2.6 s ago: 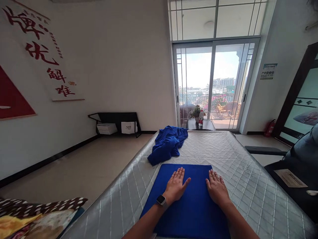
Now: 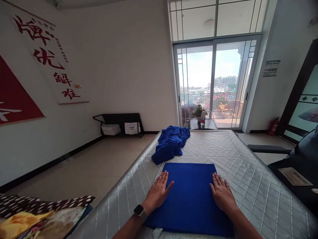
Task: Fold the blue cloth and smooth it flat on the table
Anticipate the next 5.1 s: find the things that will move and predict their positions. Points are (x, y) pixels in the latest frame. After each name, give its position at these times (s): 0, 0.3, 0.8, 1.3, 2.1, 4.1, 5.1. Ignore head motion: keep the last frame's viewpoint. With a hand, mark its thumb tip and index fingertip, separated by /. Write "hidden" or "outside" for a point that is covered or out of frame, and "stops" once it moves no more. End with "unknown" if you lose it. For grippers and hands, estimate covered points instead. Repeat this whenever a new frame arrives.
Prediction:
left hand: (174, 184)/(170, 173) (170, 184)/(165, 174) (170, 185)/(166, 174) (185, 191)/(182, 178) (183, 203)/(182, 186) (181, 215)/(180, 196) unknown
right hand: (212, 186)/(213, 176) (212, 186)/(213, 176) (212, 193)/(214, 181) (213, 195)/(214, 183) unknown

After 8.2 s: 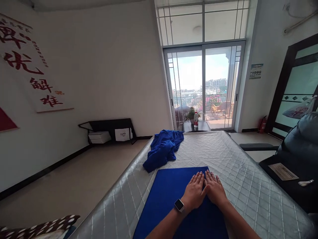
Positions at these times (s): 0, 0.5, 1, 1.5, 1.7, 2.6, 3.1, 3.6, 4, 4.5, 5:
left hand: (208, 189)/(206, 177) (167, 183)/(163, 174) (164, 182)/(158, 174) (164, 183)/(159, 174) (166, 183)/(160, 173) (191, 176)/(186, 169) (170, 174)/(164, 168) (169, 175)/(163, 169) (169, 175)/(164, 169) (171, 174)/(165, 167) (206, 185)/(203, 174)
right hand: (206, 183)/(205, 174) (204, 181)/(206, 173) (203, 179)/(206, 170) (203, 175)/(205, 167) (203, 175)/(205, 167) (204, 175)/(206, 167) (204, 176)/(205, 167) (203, 175)/(205, 167) (203, 181)/(205, 172) stops

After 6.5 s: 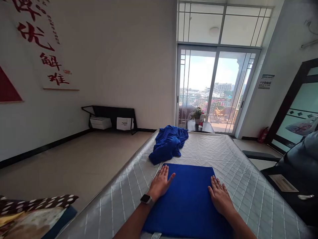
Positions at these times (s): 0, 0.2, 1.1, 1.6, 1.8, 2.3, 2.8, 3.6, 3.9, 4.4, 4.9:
left hand: (174, 175)/(168, 167) (173, 175)/(168, 167) (174, 187)/(170, 175) (168, 188)/(163, 176) (168, 188)/(164, 176) (187, 196)/(184, 180) (198, 205)/(195, 188) (165, 203)/(162, 186) (178, 205)/(174, 186) (203, 228)/(202, 202) (163, 220)/(158, 197)
right hand: (210, 189)/(212, 179) (210, 189)/(212, 178) (211, 189)/(212, 179) (211, 190)/(213, 179) (212, 198)/(213, 186) (213, 204)/(215, 191) (214, 205)/(215, 192) (214, 219)/(215, 203) (213, 223)/(215, 207) stops

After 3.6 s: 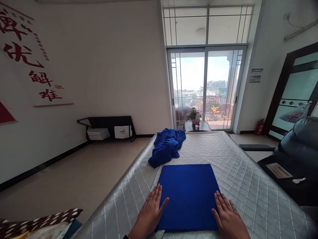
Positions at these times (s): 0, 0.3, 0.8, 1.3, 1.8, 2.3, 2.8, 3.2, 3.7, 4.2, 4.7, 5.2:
left hand: (166, 202)/(163, 187) (178, 202)/(174, 186) (203, 220)/(201, 196) (165, 218)/(159, 198) (167, 220)/(160, 198) (166, 219)/(159, 198) (206, 201)/(203, 183) (193, 190)/(189, 177) (168, 186)/(163, 176) (169, 186)/(163, 176) (168, 187)/(163, 176) (192, 182)/(186, 172)
right hand: (212, 210)/(214, 196) (212, 215)/(214, 199) (212, 215)/(214, 200) (213, 216)/(215, 200) (213, 211)/(214, 196) (208, 187)/(211, 177) (210, 188)/(210, 178) (210, 188)/(211, 177) (209, 188)/(211, 177) (208, 181)/(208, 172) (207, 173)/(208, 165) (207, 173)/(209, 165)

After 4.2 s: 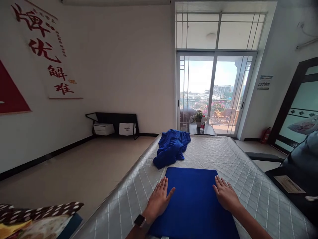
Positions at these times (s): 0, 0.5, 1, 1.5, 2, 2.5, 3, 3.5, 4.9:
left hand: (174, 190)/(167, 179) (173, 190)/(168, 179) (198, 188)/(192, 177) (210, 178)/(205, 170) (182, 174)/(175, 168) (181, 174)/(174, 167) (200, 178)/(196, 170) (205, 179)/(201, 171) (180, 175)/(175, 168)
right hand: (215, 189)/(215, 179) (213, 180)/(214, 171) (213, 179)/(215, 171) (214, 180)/(215, 171) (213, 179)/(215, 172) (211, 179)/(213, 171) (212, 179)/(214, 171) (213, 179)/(214, 171) (212, 183)/(214, 174)

